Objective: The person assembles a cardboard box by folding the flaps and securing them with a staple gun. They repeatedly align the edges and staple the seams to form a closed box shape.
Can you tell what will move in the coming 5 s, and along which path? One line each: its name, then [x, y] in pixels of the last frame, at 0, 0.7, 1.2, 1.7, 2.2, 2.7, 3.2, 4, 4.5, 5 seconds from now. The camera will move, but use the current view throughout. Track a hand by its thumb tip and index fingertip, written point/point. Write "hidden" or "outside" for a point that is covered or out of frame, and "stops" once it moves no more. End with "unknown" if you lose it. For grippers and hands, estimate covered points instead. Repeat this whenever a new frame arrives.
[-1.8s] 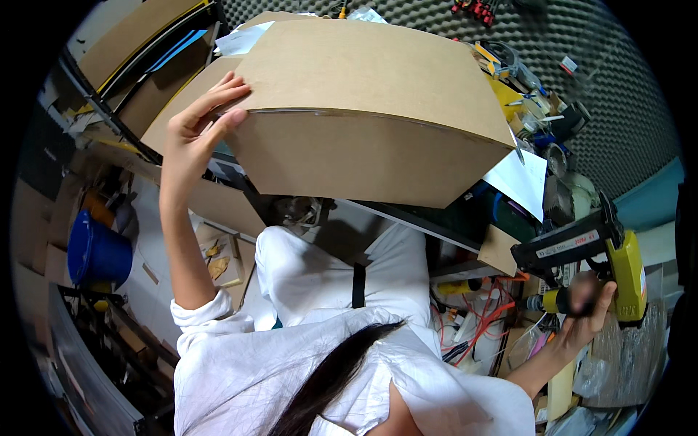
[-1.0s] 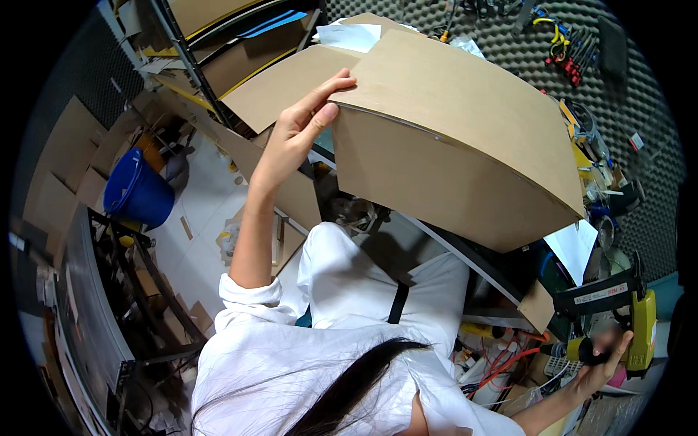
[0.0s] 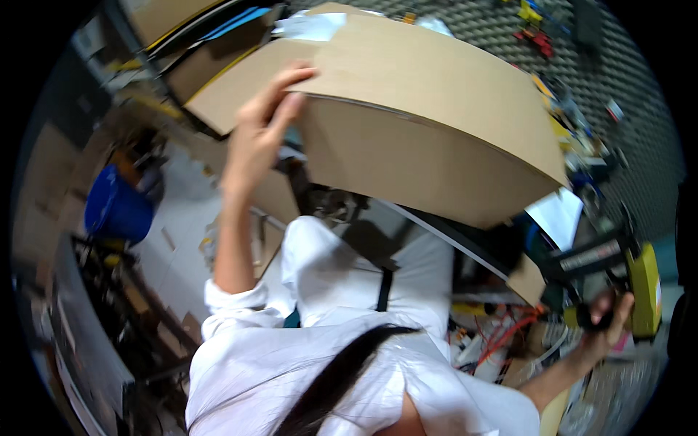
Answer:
large brown cardboard box: [428, 118] [455, 124] [456, 124] [468, 129] [473, 131] [475, 132] [468, 131] stops
yellow-green and black pneumatic staple gun: [619, 281] [612, 302] [614, 287] [611, 290] [608, 294] [606, 289] [615, 269] [634, 216] [617, 182] [609, 177]
left hand: [302, 96]/[313, 72] [537, 173]/[541, 152] [541, 177]/[546, 152] [539, 172]/[547, 152] [540, 172]/[546, 152] [539, 169]/[549, 147] [539, 171]/[547, 152] [537, 169]/[548, 147] [531, 161]/[535, 147] [533, 165]/[542, 150]
right hand: [626, 298]/[614, 293] [616, 322]/[621, 301] [617, 305]/[618, 285] [616, 315]/[618, 288] [612, 318]/[614, 292] [609, 312]/[610, 288] [621, 283]/[616, 276] [640, 216]/[635, 224] [617, 168]/[615, 163] [602, 163]/[602, 157]

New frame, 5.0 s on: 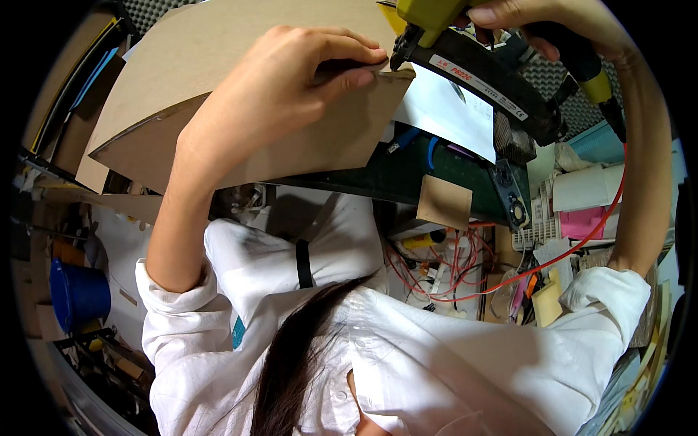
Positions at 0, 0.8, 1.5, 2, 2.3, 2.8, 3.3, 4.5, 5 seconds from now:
large brown cardboard box: [251, 89] [251, 94] [252, 95] [248, 91] [239, 90] [218, 102] [209, 105] [208, 112] [210, 111]
yellow-green and black pneumatic staple gun: [496, 46] [491, 46] [482, 43] [485, 39] [523, 21] outside [303, 8] [318, 21] [313, 22]
left hand: [364, 77]/[376, 53] [368, 75]/[377, 51] [372, 82]/[376, 64] [366, 76]/[372, 51] [308, 88]/[311, 51] [205, 106]/[201, 70] [205, 102]/[203, 69] [217, 97]/[195, 77] [212, 98]/[196, 75]
right hand: [470, 27]/[477, 25] [467, 22]/[468, 19] [466, 20]/[463, 17] [470, 20]/[463, 13] [525, 8]/[519, 4] outside [263, 6]/outside outside outside

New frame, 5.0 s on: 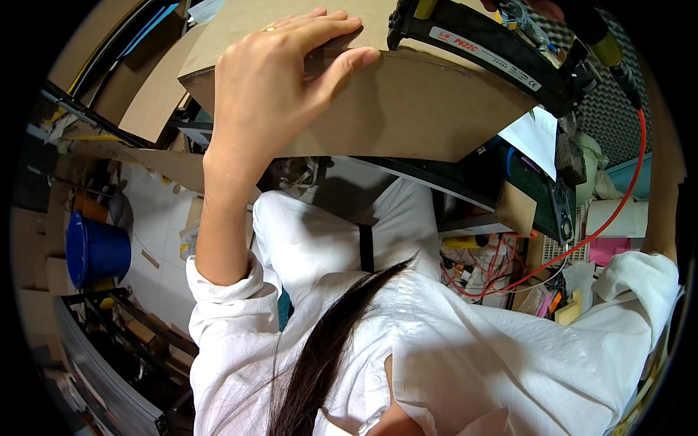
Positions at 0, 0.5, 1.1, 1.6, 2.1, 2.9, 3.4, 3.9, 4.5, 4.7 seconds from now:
large brown cardboard box: [356, 70] [359, 64] [342, 62] [340, 58] [339, 58] [336, 60] [349, 58] [377, 55] [387, 56] [387, 58]
yellow-green and black pneumatic staple gun: [496, 33] [501, 31] outside outside outside outside [518, 24] [571, 68] [565, 69] [560, 67]
left hand: [366, 57]/[343, 29] [367, 56]/[350, 30] [290, 68]/[273, 28] [274, 62]/[275, 28] [276, 57]/[281, 24] [274, 57]/[277, 29] [303, 69]/[283, 26] [444, 73]/[452, 48] stops
right hand: outside outside outside outside outside outside [499, 7]/[490, 7] [558, 55]/[544, 46] [553, 49]/[544, 43] [547, 49]/[542, 42]

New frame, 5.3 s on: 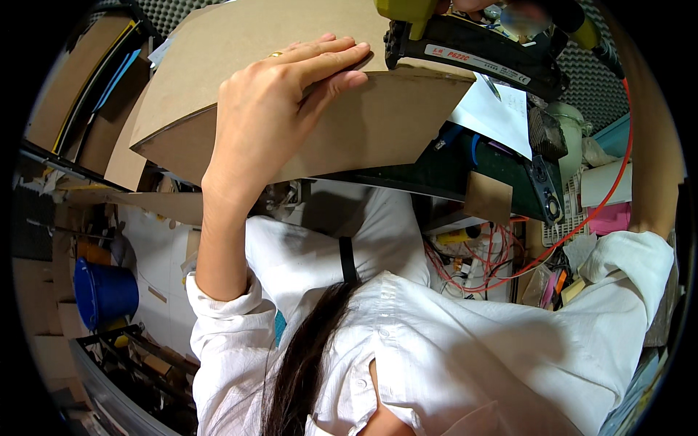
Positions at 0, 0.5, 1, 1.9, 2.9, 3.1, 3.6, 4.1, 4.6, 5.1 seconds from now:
large brown cardboard box: [300, 85] [302, 85] [308, 76] [293, 82] [268, 133] [261, 179] [289, 122] [306, 110] [285, 111] [292, 107]
yellow-green and black pneumatic staple gun: [474, 33] [474, 31] [572, 80] [478, 166] [501, 178] stops
left hand: [353, 77]/[361, 52] [356, 77]/[360, 52] [332, 77]/[365, 48] [138, 139]/[146, 119] [118, 235]/[122, 194] [118, 196]/[128, 172] [137, 81]/[159, 60] [137, 88]/[166, 74] [152, 200]/[155, 148] [200, 156]/[166, 129]
right hand: [459, 15]/[450, 4] [453, 13]/[448, 2] [561, 79]/[565, 72] [478, 184]/[484, 154] [363, 271]/[383, 223] [350, 284]/[355, 252] [329, 257]/[327, 241] [455, 131]/[469, 97] [427, 152]/[436, 98] [461, 121]/[450, 95]

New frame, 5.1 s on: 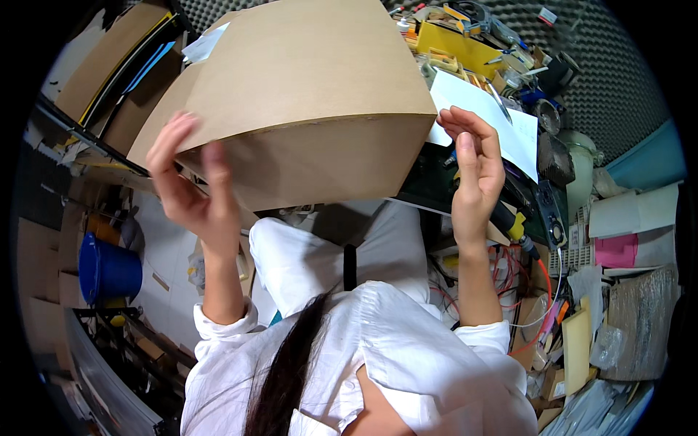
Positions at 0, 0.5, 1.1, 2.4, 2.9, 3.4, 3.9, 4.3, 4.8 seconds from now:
large brown cardboard box: [311, 109] [294, 107] [272, 112] [257, 125] [254, 130] [250, 132] [257, 132] [272, 126] [276, 128]
yellow-green and black pneumatic staple gun: [508, 207] [508, 207] [482, 179] [186, 93] [182, 99] [175, 104] [194, 97] [271, 65] [278, 69]
left hand: [225, 142]/[199, 114] [370, 125]/[331, 94] [192, 147]/[196, 125] [194, 145]/[202, 122] [191, 147]/[200, 123] [186, 153]/[197, 124] [187, 153]/[200, 121] [181, 154]/[195, 124] [181, 155]/[192, 124]
right hand: [464, 135]/[456, 111] [480, 202]/[495, 176] [501, 197]/[510, 165] [226, 26]/[297, 17] [202, 33]/[266, 19] [197, 46]/[252, 32] [225, 28]/[282, 16] [310, 1]/[365, 4] [323, 1]/[374, 3]

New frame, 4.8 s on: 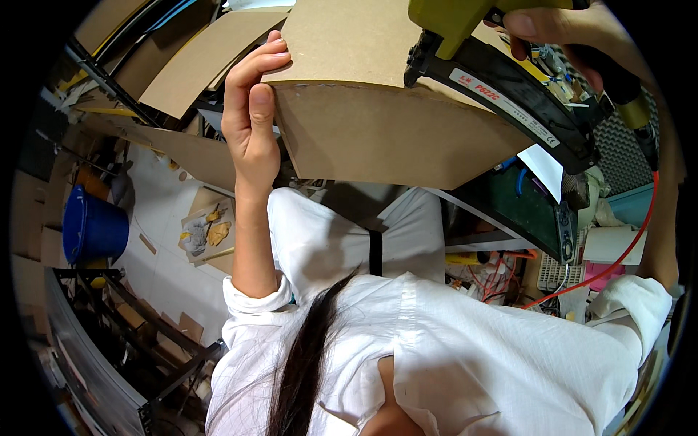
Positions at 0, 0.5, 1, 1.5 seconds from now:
yellow-green and black pneumatic staple gun: [513, 57] [508, 55] [505, 54] [554, 85]
left hand: [262, 88]/[283, 55] [259, 88]/[282, 55] [258, 88]/[281, 57] [245, 94]/[270, 56]
right hand: [528, 15]/[543, 33] [515, 24]/[528, 34] [513, 46]/[523, 47] [551, 65]/[556, 62]

